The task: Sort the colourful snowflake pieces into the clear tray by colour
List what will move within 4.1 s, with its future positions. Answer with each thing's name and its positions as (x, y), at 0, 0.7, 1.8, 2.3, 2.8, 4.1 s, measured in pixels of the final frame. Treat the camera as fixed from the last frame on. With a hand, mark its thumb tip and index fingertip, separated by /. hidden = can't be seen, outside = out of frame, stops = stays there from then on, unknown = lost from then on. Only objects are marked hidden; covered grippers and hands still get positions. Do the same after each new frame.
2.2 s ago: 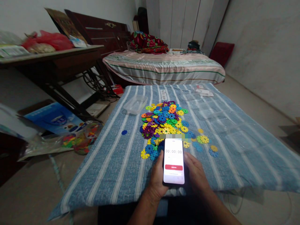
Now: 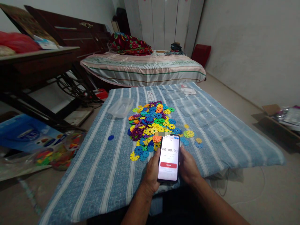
black smartphone: (169, 158) (165, 154) (220, 195) (239, 160) (234, 144) (226, 148)
white charging cable: (226, 184) (226, 184) (227, 215) (241, 203) (243, 209) (236, 200)
left hand: (161, 149)/(167, 150) (155, 148)/(165, 146) (212, 176)/(230, 201) (231, 148)/(247, 160) (228, 134)/(239, 139) (227, 138)/(225, 137)
right hand: (179, 145)/(171, 146) (189, 159)/(183, 158) (225, 155)/(225, 154) (247, 169)/(249, 173) (246, 175)/(239, 176) (258, 155)/(254, 156)

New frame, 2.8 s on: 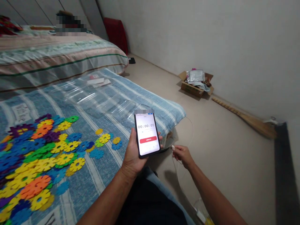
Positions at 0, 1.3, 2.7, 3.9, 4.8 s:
black smartphone: (147, 134) (138, 145) (156, 119) (155, 118) (158, 121)
white charging cable: (178, 175) (181, 163) (176, 170) (173, 167) (173, 167)
left hand: (136, 128)/(151, 125) (128, 138)/(139, 131) (147, 113)/(160, 113) (145, 115)/(160, 114) (147, 117)/(163, 117)
right hand: (172, 147)/(171, 149) (180, 121)/(179, 123) (163, 144)/(159, 145) (160, 135)/(161, 144) (165, 137)/(164, 147)

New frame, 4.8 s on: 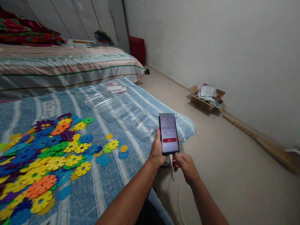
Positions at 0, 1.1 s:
black smartphone: (169, 134) (193, 147)
left hand: (158, 128)/(174, 130) (186, 138)/(192, 145)
right hand: (175, 152)/(172, 163) (204, 142)/(191, 140)

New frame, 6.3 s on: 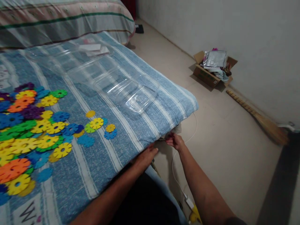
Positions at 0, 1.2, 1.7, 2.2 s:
left hand: (159, 147)/(157, 144) outside/(106, 206) outside/(113, 209) outside/(95, 214)

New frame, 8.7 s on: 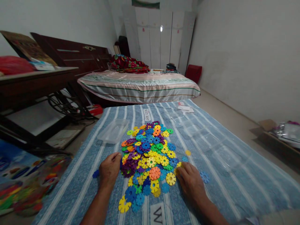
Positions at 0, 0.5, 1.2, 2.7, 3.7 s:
yellow-green snowflake piece: (180, 167) (179, 170) (176, 173) (176, 179) (176, 179)
left hand: (119, 155)/(120, 155) (121, 144)/(124, 147) stops
right hand: (180, 173)/(176, 172) (180, 174)/(176, 174) (177, 178)/(174, 176) (162, 151)/(161, 153) (161, 126)/(162, 133)

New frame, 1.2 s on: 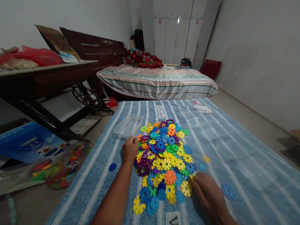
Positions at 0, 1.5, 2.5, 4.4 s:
yellow-green snowflake piece: (193, 178) (192, 185) stops
purple snowflake piece: hidden hidden (175, 127) (187, 110)
right hand: (194, 184)/(191, 181) (178, 151)/(176, 153) (178, 125)/(178, 132) (180, 133)/(180, 132)

